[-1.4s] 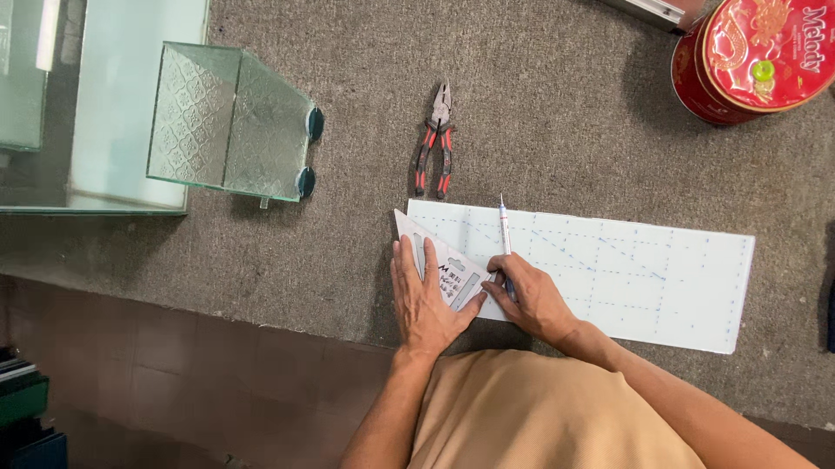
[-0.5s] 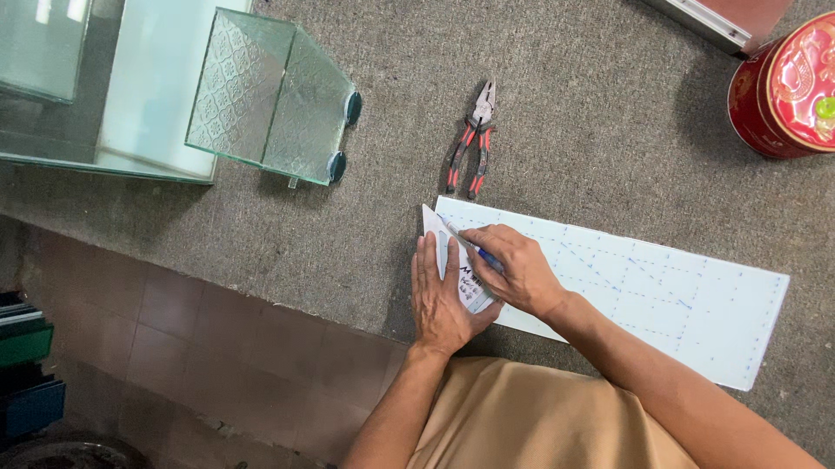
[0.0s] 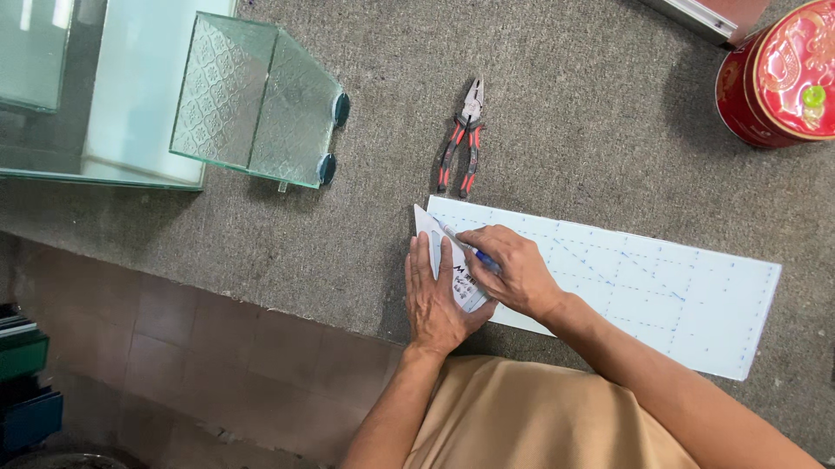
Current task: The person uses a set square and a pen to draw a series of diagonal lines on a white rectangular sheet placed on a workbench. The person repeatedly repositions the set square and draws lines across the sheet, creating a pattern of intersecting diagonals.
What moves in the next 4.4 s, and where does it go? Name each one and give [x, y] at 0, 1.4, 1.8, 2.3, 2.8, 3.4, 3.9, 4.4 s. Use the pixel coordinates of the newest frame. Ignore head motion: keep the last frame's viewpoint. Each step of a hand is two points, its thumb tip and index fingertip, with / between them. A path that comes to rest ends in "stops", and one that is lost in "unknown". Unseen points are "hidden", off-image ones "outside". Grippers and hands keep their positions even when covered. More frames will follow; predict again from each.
blue and white pen: [466, 245] [487, 256] [498, 260] [504, 268] [512, 271] [515, 282] [599, 316] [626, 341]
left hand: [496, 304]/[446, 239] [497, 302]/[446, 238] [495, 302]/[445, 237] [495, 301]/[446, 237] [498, 302]/[446, 237] [495, 302]/[445, 237] [485, 312]/[428, 247] [471, 287]/[406, 239]
right hand: [466, 252]/[458, 236] [486, 257]/[479, 250] [497, 259]/[486, 253] [501, 265]/[490, 259] [509, 269]/[498, 266] [507, 280]/[497, 275] [599, 318]/[589, 306] [633, 347]/[619, 336]

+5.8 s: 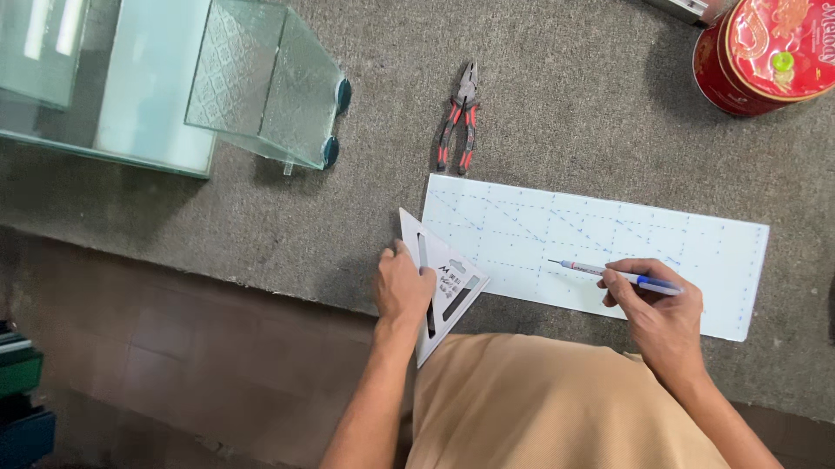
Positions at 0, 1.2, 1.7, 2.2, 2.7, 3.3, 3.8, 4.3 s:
silver triangular set square: [438, 274] [455, 269] [448, 266] [447, 267] [448, 265] [446, 263] stops
blue and white pen: [613, 274] [574, 290] [508, 275] [510, 274] [510, 272] [495, 261] [461, 245] [467, 244]
left hand: [419, 269]/[394, 243] [503, 306]/[437, 240] [503, 291]/[429, 243] [509, 286]/[427, 244] [506, 284]/[429, 244] [500, 289]/[428, 246] stops
right hand: [610, 274]/[607, 276] [567, 315]/[552, 306] [508, 311]/[501, 294] [503, 309]/[497, 292] [505, 306]/[497, 288] [495, 276]/[482, 255] [460, 255]/[448, 238] [464, 249]/[451, 235]

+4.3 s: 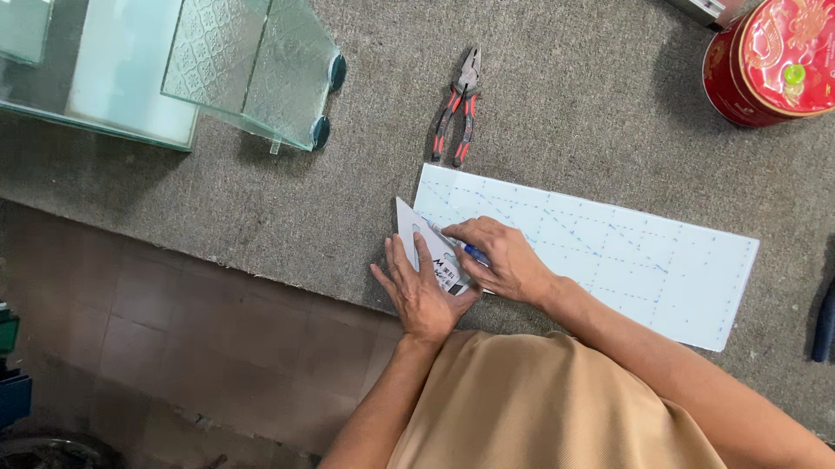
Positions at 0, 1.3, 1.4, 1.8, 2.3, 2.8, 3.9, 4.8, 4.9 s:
silver triangular set square: [432, 255] [433, 256] [434, 257] [434, 257] [434, 256] [434, 255] [438, 263] [433, 273] [445, 278]
blue and white pen: [458, 242] [473, 251] [473, 252] [482, 257] [486, 261] [494, 267] [599, 305] [684, 339] [694, 335]
left hand: [485, 283]/[418, 236] [486, 286]/[419, 237] [484, 286]/[419, 237] [486, 285]/[419, 237] [488, 284]/[418, 236] [490, 285]/[419, 236] [478, 300]/[402, 248] [475, 297]/[392, 289] [485, 305]/[402, 292]
right hand: [454, 248]/[442, 232] [472, 256]/[461, 243] [471, 256]/[461, 243] [479, 259]/[467, 248] [482, 262]/[470, 254] [487, 267]/[478, 258] [598, 314]/[589, 295] [675, 342]/[669, 332] [684, 339]/[679, 327]

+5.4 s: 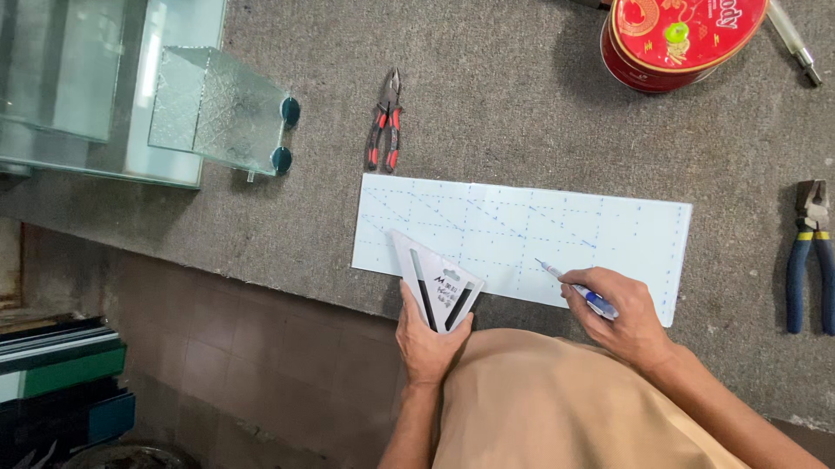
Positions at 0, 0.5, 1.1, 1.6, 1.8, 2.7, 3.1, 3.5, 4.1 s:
blue and white pen: [575, 288] [574, 285] [557, 284] [521, 287] [504, 278] [436, 246] [433, 243] [434, 244] [439, 248]
right hand: [568, 291]/[561, 282] [566, 286]/[557, 281] [548, 286]/[543, 282] [513, 290]/[508, 287] [500, 283]/[493, 274] [436, 253]/[426, 243] [433, 250]/[423, 239] [434, 250]/[425, 240] [440, 253]/[429, 243]

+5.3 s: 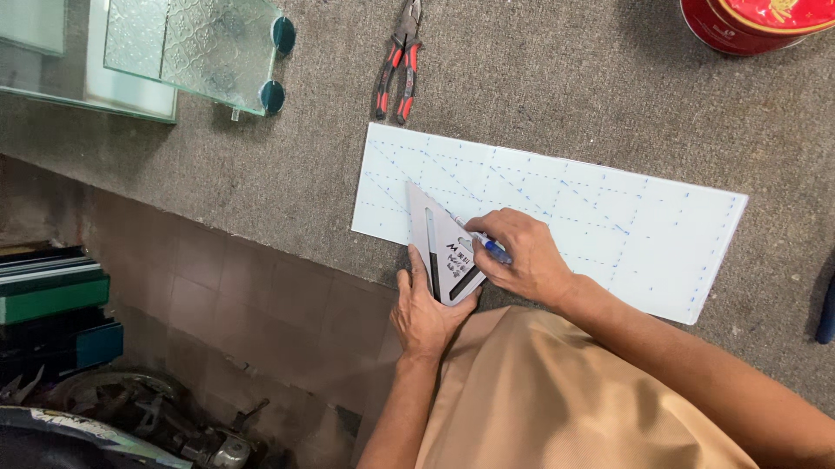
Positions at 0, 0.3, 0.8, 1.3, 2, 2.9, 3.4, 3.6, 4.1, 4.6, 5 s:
silver triangular set square: [446, 248] [445, 247] [446, 248] [448, 246] [444, 252] [498, 277] [512, 271] stops
blue and white pen: [476, 236] [482, 238] [491, 243] [501, 247] [563, 283] [653, 328] [680, 313] [675, 302] [675, 313] [663, 303] [630, 290]
left hand: [479, 293]/[409, 244] [480, 293]/[410, 245] [480, 293]/[409, 243] [482, 295]/[411, 244] [475, 294]/[402, 249] [527, 330]/[456, 265] [545, 320]/[468, 270] [550, 317]/[470, 271] [552, 314]/[473, 267] stops
right hand: [472, 240]/[464, 227] [476, 242]/[467, 231] [485, 246]/[478, 236] [492, 251]/[487, 242] [558, 290]/[549, 277] [649, 329]/[638, 314] [669, 310]/[664, 301] [659, 300]/[653, 290] [661, 311]/[656, 301] [650, 301]/[644, 291] [620, 290]/[612, 279]

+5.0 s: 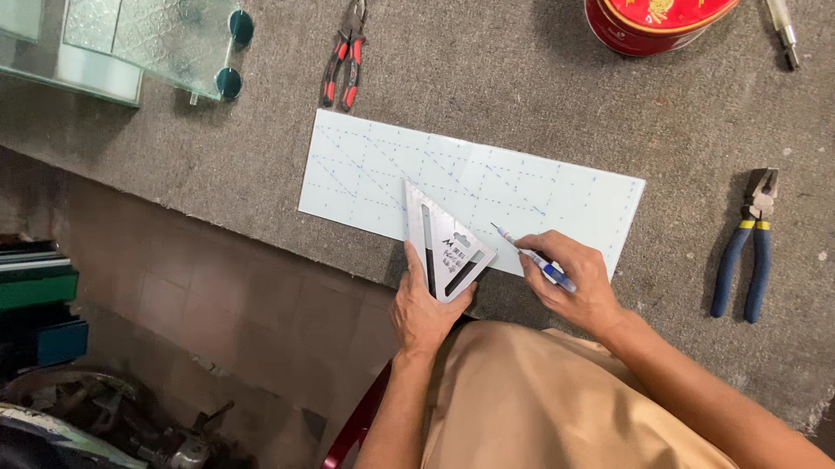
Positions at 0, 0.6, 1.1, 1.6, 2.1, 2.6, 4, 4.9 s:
blue and white pen: [532, 257] [446, 215] [442, 216] [445, 219] [454, 224] [465, 233] [490, 239] [501, 248]
right hand: [524, 257]/[517, 247] [443, 219]/[431, 206] [437, 223]/[428, 208] [444, 224]/[434, 210] [449, 228]/[443, 213] [458, 237]/[449, 221] [481, 242]/[476, 227] [493, 253]/[486, 239]

